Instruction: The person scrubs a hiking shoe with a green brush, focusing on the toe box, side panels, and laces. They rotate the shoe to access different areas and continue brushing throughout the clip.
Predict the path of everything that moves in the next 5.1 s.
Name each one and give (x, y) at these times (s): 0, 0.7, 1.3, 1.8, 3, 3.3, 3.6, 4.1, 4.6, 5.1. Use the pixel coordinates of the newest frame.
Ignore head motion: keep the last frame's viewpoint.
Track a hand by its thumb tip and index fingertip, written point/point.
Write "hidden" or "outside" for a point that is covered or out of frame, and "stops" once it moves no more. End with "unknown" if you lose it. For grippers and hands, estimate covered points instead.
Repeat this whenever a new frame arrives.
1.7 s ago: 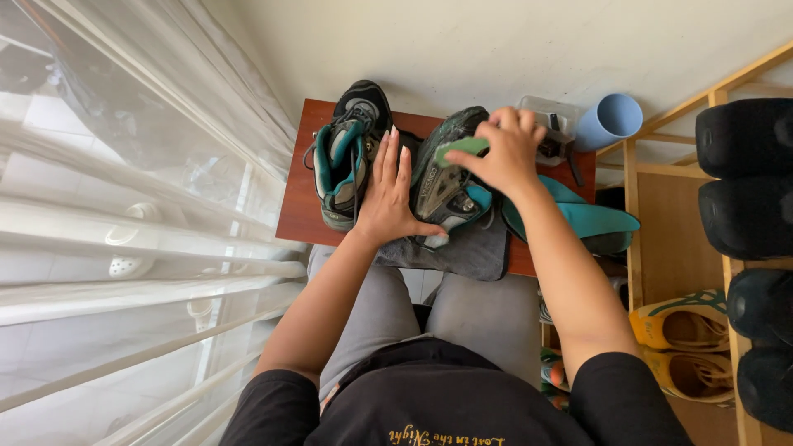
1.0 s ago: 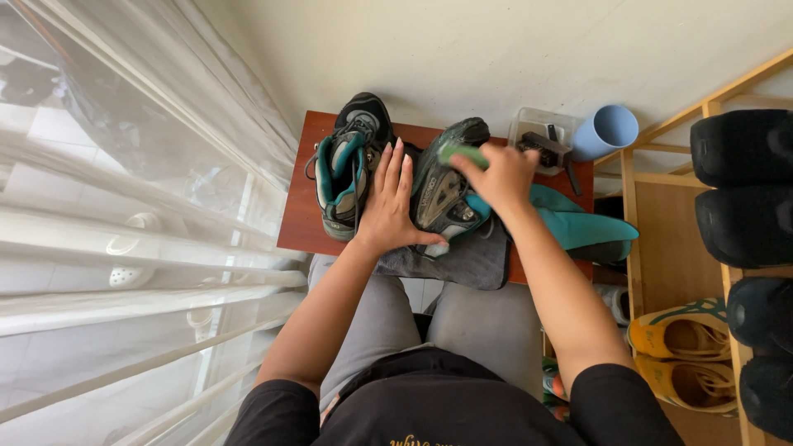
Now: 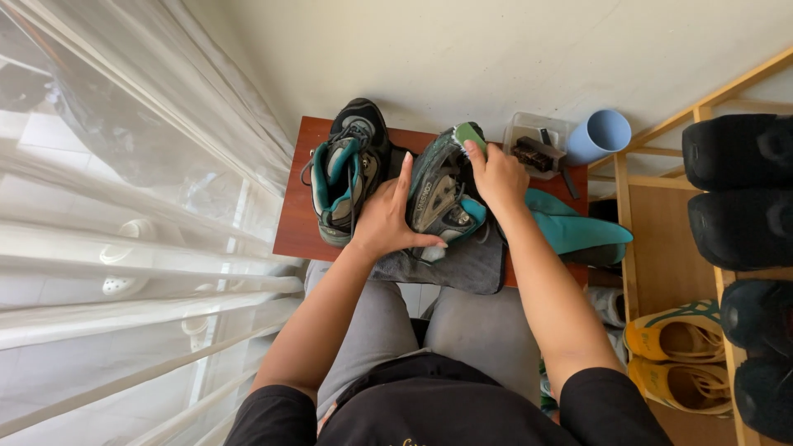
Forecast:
grey and teal hiking shoe: (445, 192) (448, 195) (439, 205) (446, 192) (451, 206) (451, 210) (450, 211) (446, 208) stops
green brush with white bristles: (475, 142) (508, 171) (514, 202) (521, 200) (522, 136) (551, 127) (478, 182) (478, 190) (480, 183) (462, 178)
left hand: (445, 246)/(409, 156) (429, 202)/(390, 151) (407, 207)/(397, 176) (458, 251)/(459, 178) (453, 259)/(446, 199) (451, 250)/(449, 206) (452, 244)/(450, 211) stops
right hand: (471, 140)/(484, 162) (472, 188)/(488, 187) (472, 200)/(483, 214) (509, 203)/(507, 211) (536, 144)/(536, 140) (555, 136)/(554, 127) (481, 194)/(477, 175) (484, 203)/(478, 182) (491, 193)/(485, 177) (469, 188)/(468, 174)

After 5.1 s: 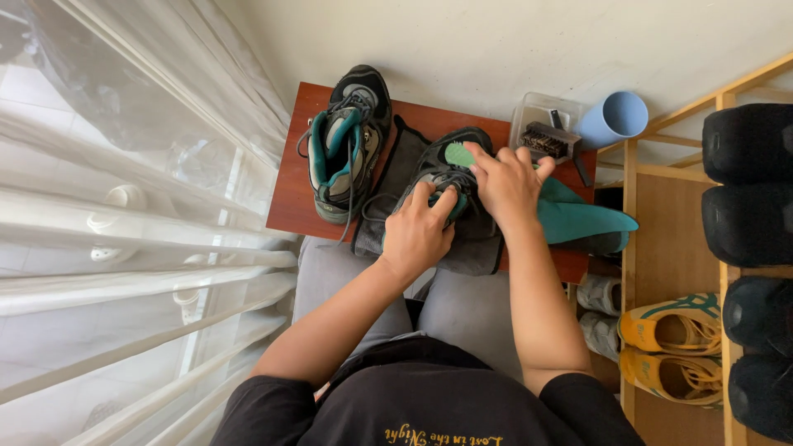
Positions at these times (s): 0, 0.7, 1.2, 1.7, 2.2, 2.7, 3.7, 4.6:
green brush with white bristles: (468, 156) (465, 153) (469, 165) (473, 172) (477, 152) (461, 184) (465, 168) (474, 161)
left hand: (449, 225)/(450, 192) (451, 220)/(450, 192) (456, 222)/(443, 202) (459, 224)/(452, 200) (460, 242)/(436, 231) (459, 248)/(440, 236) stops
right hand: (475, 167)/(475, 152) (466, 165)/(471, 155) (469, 179)/(465, 160) (477, 181)/(471, 164) (486, 159)/(483, 142) (467, 190)/(460, 172) (471, 180)/(465, 161) (478, 172)/(477, 150)

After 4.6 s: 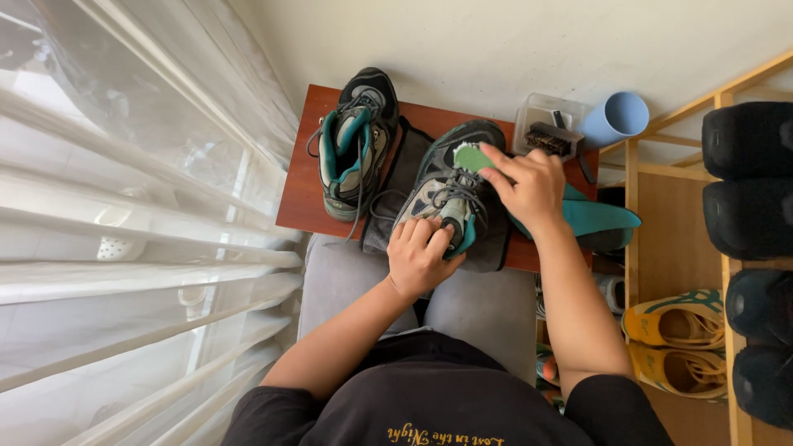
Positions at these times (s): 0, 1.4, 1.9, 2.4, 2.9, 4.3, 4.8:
grey and teal hiking shoe: (452, 187) (454, 193) (455, 194) (455, 195) (455, 195) (455, 201) (461, 206)
green brush with white bristles: (480, 160) (490, 160) (492, 160) (475, 172) (477, 181) (493, 189) (471, 236)
left hand: (467, 242)/(449, 230) (461, 248)/(448, 236) (461, 250)/(449, 240) (459, 251)/(449, 243) (459, 251)/(448, 237) (463, 267)/(447, 247) (456, 270)/(445, 260)
right hand: (483, 170)/(483, 149) (496, 168)/(495, 148) (502, 167)/(497, 147) (485, 177)/(479, 158) (483, 193)/(477, 166) (500, 201)/(499, 180) (481, 245)/(471, 227)

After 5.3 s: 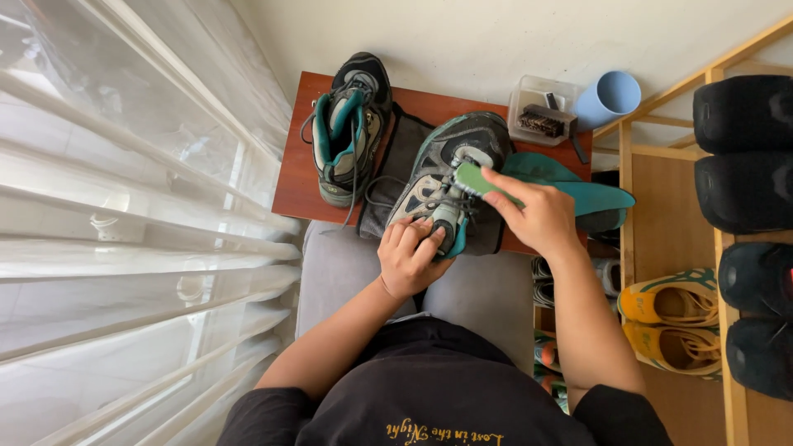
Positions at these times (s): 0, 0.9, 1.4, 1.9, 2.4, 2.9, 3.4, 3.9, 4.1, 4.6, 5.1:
grey and teal hiking shoe: (450, 181) (453, 176) (459, 186) (454, 188) (451, 185) (462, 185) (451, 188) (452, 176) (460, 143) stops
green brush with white bristles: (481, 185) (483, 182) (506, 196) (507, 207) (511, 213) (447, 244) (465, 288) (454, 268) (450, 272) (510, 241) (506, 185)
left hand: (452, 244)/(444, 231) (463, 235)/(447, 213) (421, 235)/(433, 183) (406, 200)/(395, 183) (407, 197)/(397, 176) (421, 221)/(426, 203) (403, 194)/(394, 192) (416, 201)/(404, 239) (411, 166)/(431, 186) (444, 191)/(440, 170) (462, 193)/(455, 172)
right hand: (490, 197)/(485, 177) (457, 200)/(470, 190) (455, 226)/(474, 212) (482, 244)/(502, 231) (481, 237)/(491, 219) (448, 238)/(468, 240) (474, 252)/(472, 262) (469, 241)/(465, 240) (447, 223)/(465, 230) (484, 211)/(503, 222) (480, 169)/(501, 180)

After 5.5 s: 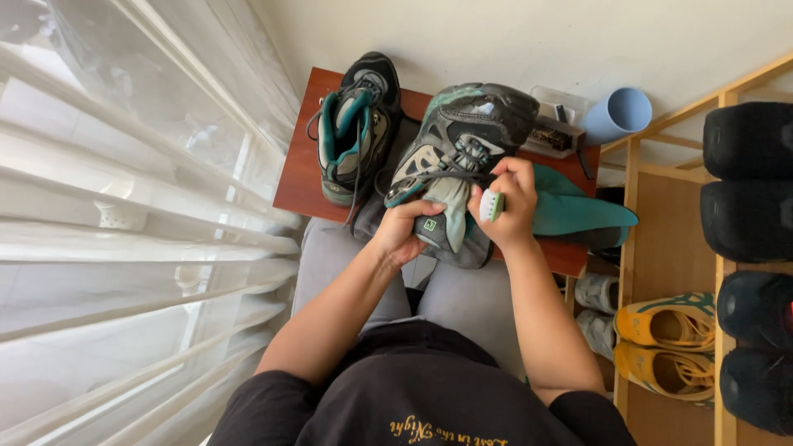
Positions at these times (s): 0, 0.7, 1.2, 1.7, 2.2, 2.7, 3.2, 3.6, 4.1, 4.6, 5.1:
grey and teal hiking shoe: (462, 164) (479, 148) (487, 156) (486, 156) (501, 160) (493, 154) (479, 156) (476, 152) (478, 145) stops
green brush with white bristles: (492, 206) (539, 165) (525, 158) (511, 149) (530, 166) (526, 162) (524, 166) (524, 160) (523, 153) stops
left hand: (446, 206)/(446, 189) (476, 198)/(467, 182) (494, 207)/(488, 174) (480, 200)/(485, 175) (498, 204)/(497, 173) (485, 196)/(474, 177) (460, 196)/(442, 177) (423, 198)/(426, 186) (416, 180)/(432, 178) stops
right hand: (480, 184)/(497, 198) (500, 151)/(518, 159) (496, 155)/(524, 159) (512, 137)/(520, 172) (496, 181)/(536, 168) (486, 183)/(512, 163) (472, 185)/(501, 159) (472, 183)/(502, 155) (472, 180)/(500, 148) stops

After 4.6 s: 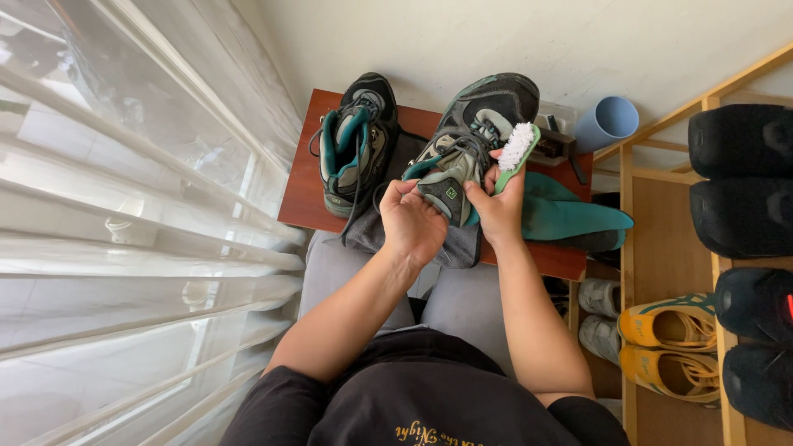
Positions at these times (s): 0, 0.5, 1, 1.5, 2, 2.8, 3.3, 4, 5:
grey and teal hiking shoe: (472, 151) (470, 152) (469, 153) (468, 156) (467, 157) (454, 159) (460, 156) (470, 164) (470, 159)
green brush with white bristles: (517, 156) (512, 158) (510, 160) (511, 163) (484, 182) (480, 263) (468, 260) (467, 272) (554, 131)
left hand: (414, 180)/(429, 182) (411, 183)/(426, 186) (410, 185)/(425, 188) (453, 209)/(426, 177) (439, 196)/(453, 165) (417, 185)/(425, 164) (409, 163)/(435, 152) (436, 181)/(442, 148) (458, 205)/(444, 157)
right hand: (468, 183)/(493, 153) (464, 185)/(488, 156) (463, 187)/(487, 158) (466, 188)/(485, 163) (445, 206)/(480, 181) (479, 234)/(492, 253) (468, 229)/(480, 246) (462, 235)/(477, 258) (558, 145)/(559, 131)

